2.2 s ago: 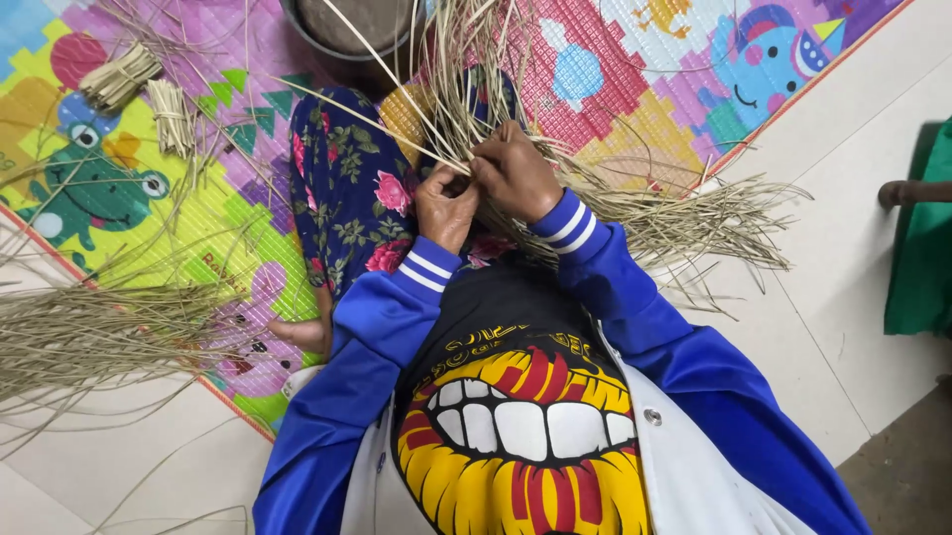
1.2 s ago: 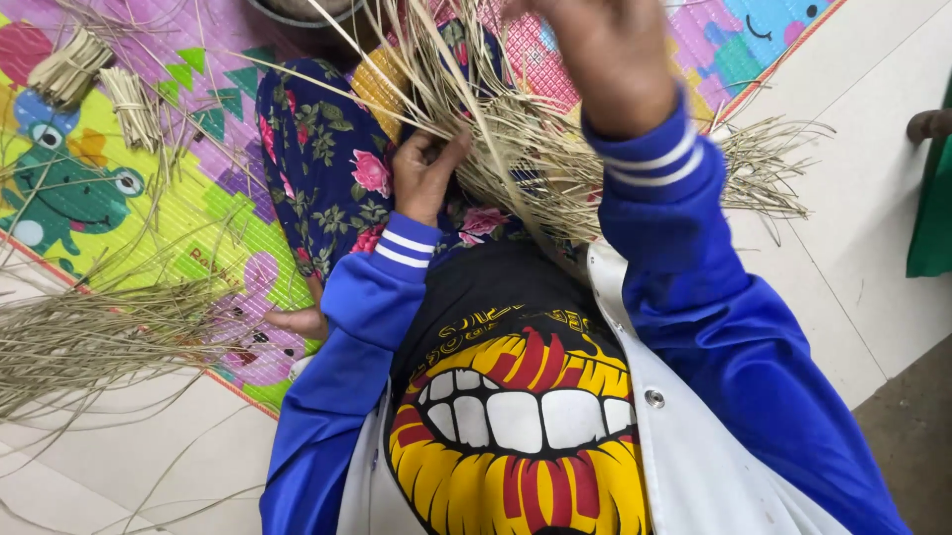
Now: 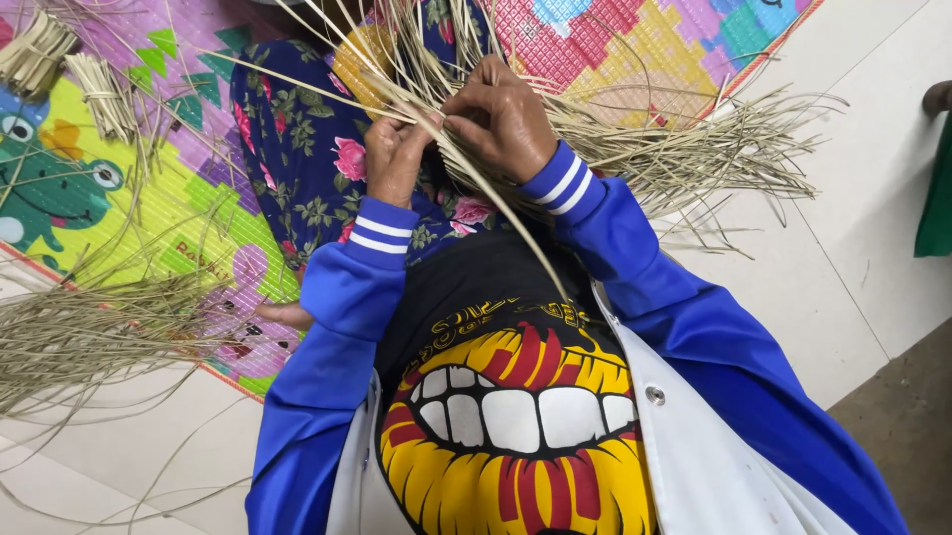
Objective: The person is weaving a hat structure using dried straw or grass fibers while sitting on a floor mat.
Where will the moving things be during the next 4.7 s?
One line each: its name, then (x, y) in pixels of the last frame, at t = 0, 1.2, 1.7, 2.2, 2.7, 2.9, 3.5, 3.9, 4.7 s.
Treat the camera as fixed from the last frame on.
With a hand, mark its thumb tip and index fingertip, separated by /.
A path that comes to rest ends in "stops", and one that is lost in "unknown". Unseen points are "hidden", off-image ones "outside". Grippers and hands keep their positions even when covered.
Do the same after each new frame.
partly woven straw hat with long loose fibers: (503, 125) (495, 134) (491, 127) (492, 138) stops
left hand: (433, 123)/(431, 117) (220, 166)/(234, 171) (422, 145)/(408, 144) (413, 146)/(406, 150) (403, 154)/(406, 145) (411, 151)/(403, 155) (427, 153)/(423, 155) (411, 155)/(406, 153) (423, 152)/(420, 152)
right hand: (448, 124)/(452, 118) (434, 141)/(435, 136) (432, 146)/(438, 141) (455, 113)/(448, 104) (450, 140)/(439, 122) (449, 141)/(446, 129) (440, 136)/(443, 128) (443, 131)/(442, 127) (450, 142)/(439, 108)

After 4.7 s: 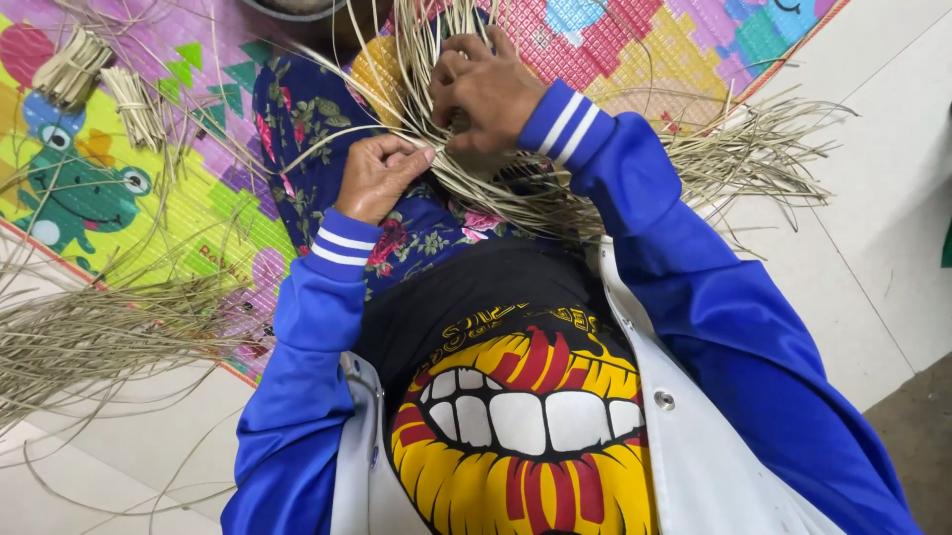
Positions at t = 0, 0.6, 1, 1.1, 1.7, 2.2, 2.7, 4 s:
partly woven straw hat with long loose fibers: (494, 149) (506, 140) (502, 143) (498, 145) (500, 144) (501, 141) (495, 136) (507, 117)
left hand: (429, 157)/(426, 157) (446, 147)/(449, 133) (438, 149)/(435, 145) (440, 148)/(435, 145) (442, 146)/(438, 145) (439, 145)/(435, 145) (438, 141)/(434, 141) (443, 135)/(443, 130)
right hand: (456, 146)/(446, 114) (471, 131)/(466, 120) (475, 125)/(477, 121) (475, 123)/(475, 120) (454, 127)/(468, 119) (465, 126)/(470, 115) (453, 103)/(459, 99) (456, 153)/(460, 155)

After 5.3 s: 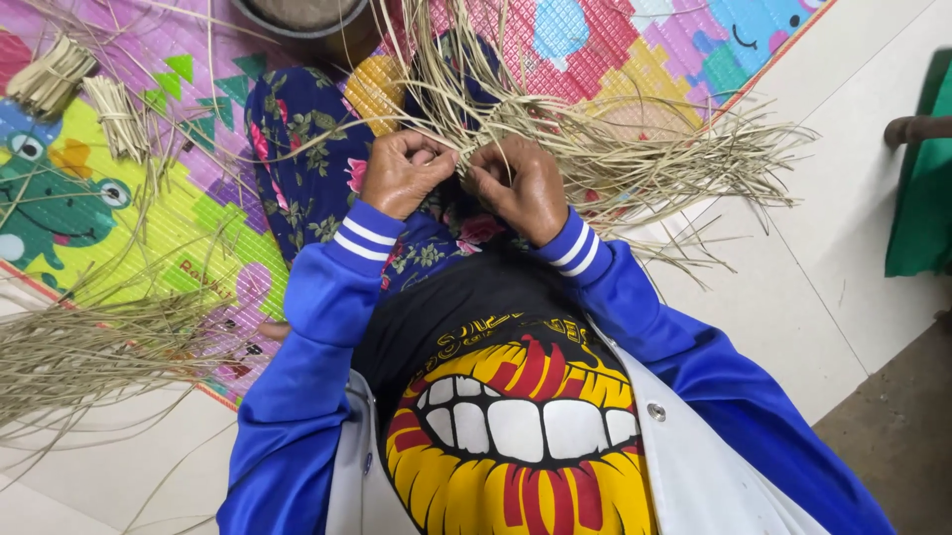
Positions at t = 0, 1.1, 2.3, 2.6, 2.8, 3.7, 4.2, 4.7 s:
left hand: (466, 156)/(456, 155) (449, 152)/(448, 144) (456, 152)/(452, 148) (460, 151)/(458, 150) (463, 150)/(459, 151) (458, 162)/(450, 158) (448, 155)/(445, 150) (443, 162)/(442, 146)
right hand: (470, 176)/(473, 170) (456, 134)/(456, 132) (484, 164)/(498, 150) (476, 172)/(485, 169) (475, 173)/(484, 186) (455, 175)/(461, 165) (462, 147)/(457, 138) (454, 152)/(458, 142)

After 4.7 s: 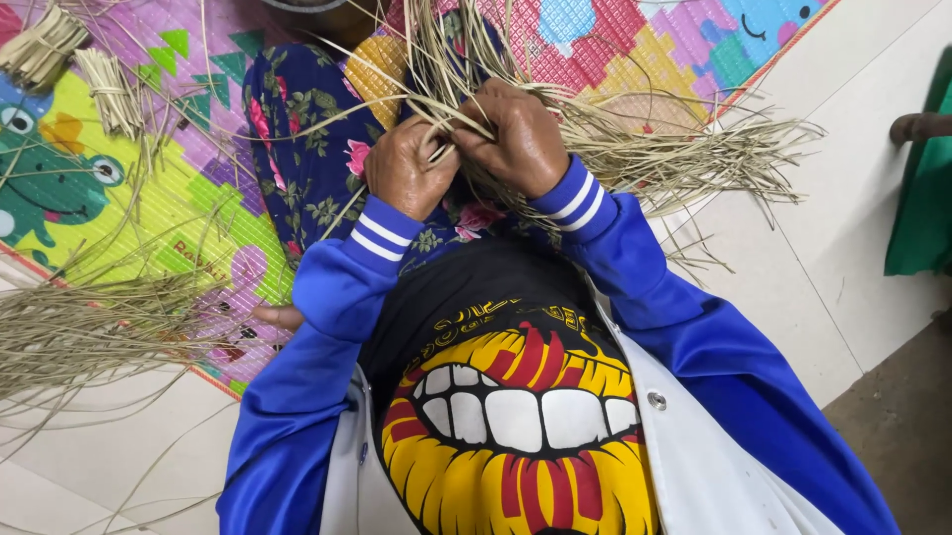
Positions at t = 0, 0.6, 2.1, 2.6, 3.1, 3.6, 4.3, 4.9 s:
left hand: (449, 148)/(448, 131) (464, 142)/(460, 143) (473, 142)/(468, 137) (474, 143)/(469, 141) (472, 145)/(469, 141) (472, 144)/(467, 145) (470, 149)/(464, 152) (461, 140)/(457, 148)
right hand: (460, 138)/(465, 128) (475, 162)/(491, 164) (492, 172)/(497, 165) (485, 160)/(492, 161) (482, 169)/(491, 167) (472, 166)/(482, 165) (479, 125)/(495, 128) (483, 123)/(483, 120)

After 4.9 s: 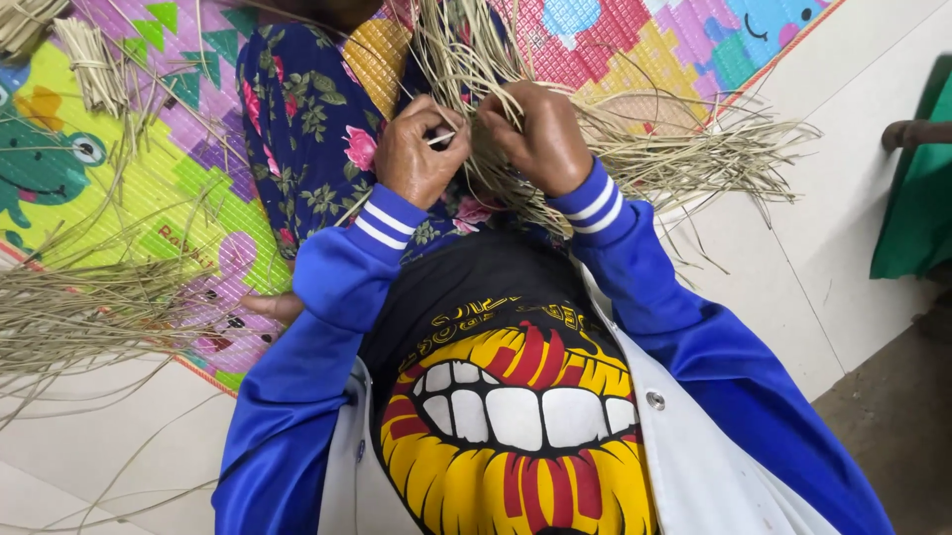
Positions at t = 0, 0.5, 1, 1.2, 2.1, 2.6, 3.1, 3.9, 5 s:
left hand: (463, 131)/(459, 139) (465, 132)/(460, 134) (472, 131)/(464, 128) (474, 132)/(467, 132) (491, 133)/(481, 135) (488, 134)/(476, 137) (488, 129)/(472, 140) (486, 132)/(473, 133) (476, 135)/(463, 138)
right hand: (488, 115)/(488, 112) (473, 107)/(479, 106) (494, 170)/(490, 156) (482, 174)/(489, 163) (497, 156)/(496, 160) (503, 161)/(507, 156) (497, 124)/(498, 123) (502, 152)/(513, 141) (494, 146)/(506, 130)

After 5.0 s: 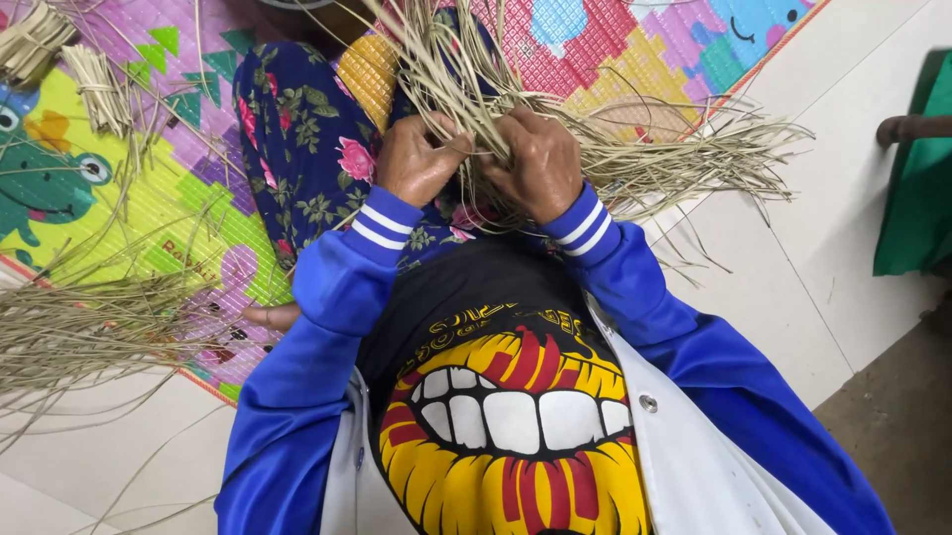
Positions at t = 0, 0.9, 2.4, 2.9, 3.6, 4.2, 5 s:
partly woven straw hat with long loose fibers: (515, 146) (520, 142) (500, 159) (497, 161) (471, 176) (465, 178) (489, 170)
left hand: (468, 143)/(456, 146) (475, 147)/(464, 146) (460, 146)/(444, 147) (462, 169)/(437, 161) (298, 131)/(296, 161) (415, 186)/(418, 183) (417, 167)/(432, 150)
right hand: (486, 154)/(498, 139) (488, 146)/(497, 145) (849, 94)/(915, 95) (446, 230)/(474, 205) (442, 226)/(459, 232) (436, 232)/(451, 238) (468, 212)/(494, 226)

